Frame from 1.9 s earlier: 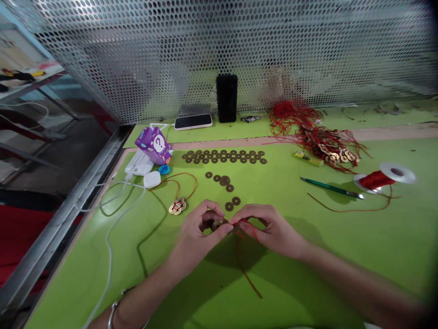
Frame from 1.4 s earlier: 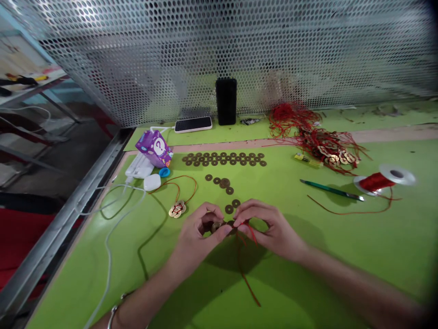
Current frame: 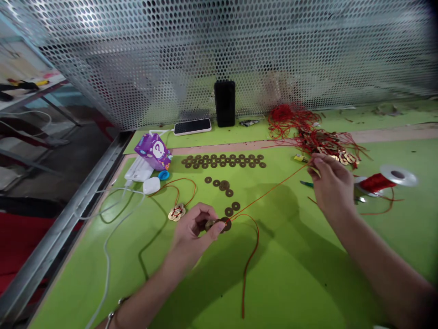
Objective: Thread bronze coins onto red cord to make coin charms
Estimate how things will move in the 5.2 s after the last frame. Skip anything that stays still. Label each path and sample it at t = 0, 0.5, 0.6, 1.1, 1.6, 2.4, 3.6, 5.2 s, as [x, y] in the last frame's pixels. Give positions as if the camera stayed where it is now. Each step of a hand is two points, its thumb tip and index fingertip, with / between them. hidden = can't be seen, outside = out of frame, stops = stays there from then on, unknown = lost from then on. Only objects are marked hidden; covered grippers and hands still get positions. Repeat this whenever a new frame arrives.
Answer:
bronze coins strung on red cord: [223, 224] [228, 230] [228, 229] [230, 229] [232, 228] [236, 228] [235, 233] [230, 235]
left hand: [223, 224]/[215, 222] [228, 232]/[224, 229] [227, 230]/[225, 228] [229, 229]/[233, 224] [232, 237]/[236, 221] [233, 238]/[237, 218] [237, 241]/[239, 225] unknown
right hand: [313, 160]/[311, 155] [240, 230]/[233, 231] [242, 226]/[237, 230] [243, 232]/[240, 228] [247, 234]/[242, 227] [250, 233]/[239, 226] [249, 237]/[239, 230] [241, 239]/[232, 225]

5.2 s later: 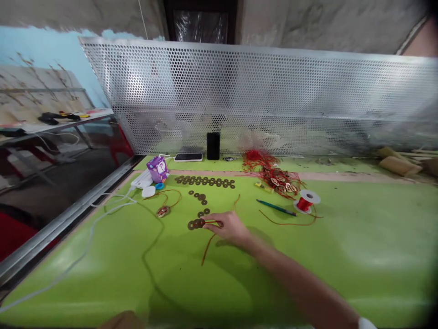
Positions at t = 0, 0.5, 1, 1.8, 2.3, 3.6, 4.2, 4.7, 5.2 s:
bronze coins strung on red cord: [197, 224] [201, 217] [200, 222] [209, 215] [209, 217] [214, 214] stops
right hand: [203, 227]/[200, 219] [207, 221]/[205, 214] [206, 227]/[204, 220] [214, 219]/[212, 215] [215, 218]/[216, 222] [219, 216]/[219, 220] [219, 218]/[217, 213] stops

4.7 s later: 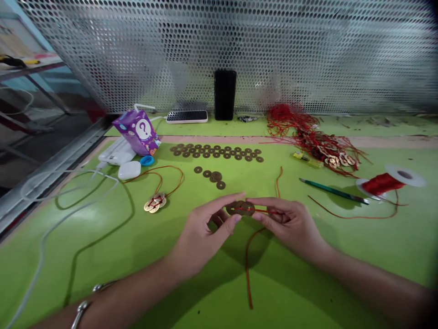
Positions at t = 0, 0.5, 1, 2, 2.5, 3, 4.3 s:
bronze coins strung on red cord: [241, 208] [241, 208] [242, 207] [236, 219] [237, 219] [241, 219] [244, 213]
left hand: [237, 217]/[243, 195] [238, 217]/[235, 205] [239, 217]/[240, 197] [243, 222]/[242, 205] [244, 223]/[234, 233] [241, 223]/[246, 224] [245, 227]/[243, 200]
right hand: [251, 216]/[243, 204] [251, 217]/[244, 205] [252, 217]/[243, 204] [248, 227]/[238, 219] [251, 225]/[247, 225] [251, 221]/[253, 232] [258, 217]/[251, 220]

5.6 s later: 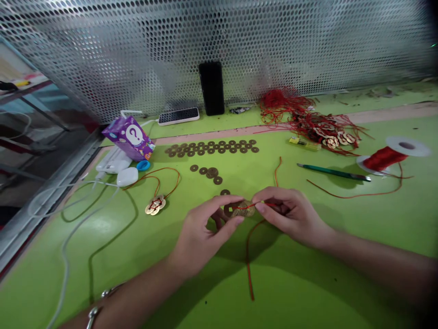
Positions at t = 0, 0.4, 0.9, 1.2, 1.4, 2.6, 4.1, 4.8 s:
bronze coins strung on red cord: [241, 208] [241, 214] [238, 222] [239, 217] [239, 217] [241, 209] [244, 205] [244, 216]
left hand: [240, 219]/[245, 201] [245, 225]/[246, 204] [246, 228]/[241, 218] [246, 227]/[249, 210] [247, 229]/[251, 207] [228, 202]/[238, 209] [234, 214]/[245, 198] [231, 215]/[253, 207]
right hand: [253, 208]/[250, 212] [251, 212]/[244, 216] [249, 221]/[243, 225] [247, 220]/[248, 226] [248, 215]/[249, 225] [256, 207]/[258, 212] [257, 201]/[262, 206] [251, 218]/[258, 219]

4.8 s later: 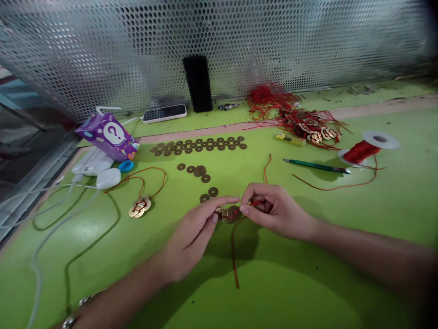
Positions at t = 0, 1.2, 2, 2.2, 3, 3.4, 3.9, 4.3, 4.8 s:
bronze coins strung on red cord: [230, 214] [230, 205] [226, 210] [226, 211] [226, 207] [226, 210] [225, 215] [223, 219] [225, 224]
left hand: [218, 214]/[239, 205] [221, 219]/[230, 201] [226, 218]/[228, 197] [229, 221]/[232, 202] [231, 219]/[226, 202] [234, 223]/[222, 206] [238, 232]/[225, 201] [236, 228]/[230, 210] [232, 226]/[225, 242]
right hand: [236, 216]/[245, 216] [240, 195]/[249, 205] [236, 207]/[245, 212] [236, 207]/[246, 214] [239, 214]/[228, 201] [241, 214]/[227, 207] [239, 221]/[227, 211] [238, 225]/[224, 218] [237, 231]/[226, 228]

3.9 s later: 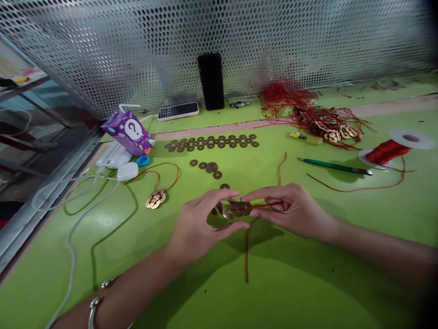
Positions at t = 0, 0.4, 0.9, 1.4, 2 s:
bronze coins strung on red cord: [237, 209] [235, 213] [236, 218] [236, 213] [237, 213]
left hand: [250, 227]/[238, 196] [248, 223]/[242, 205] [243, 221]/[236, 236] [245, 217]/[236, 233] [244, 216]/[236, 233]
right hand: [251, 216]/[239, 206] [249, 221]/[237, 213] [249, 226]/[238, 222] [252, 216]/[247, 217] [250, 218]/[248, 221]

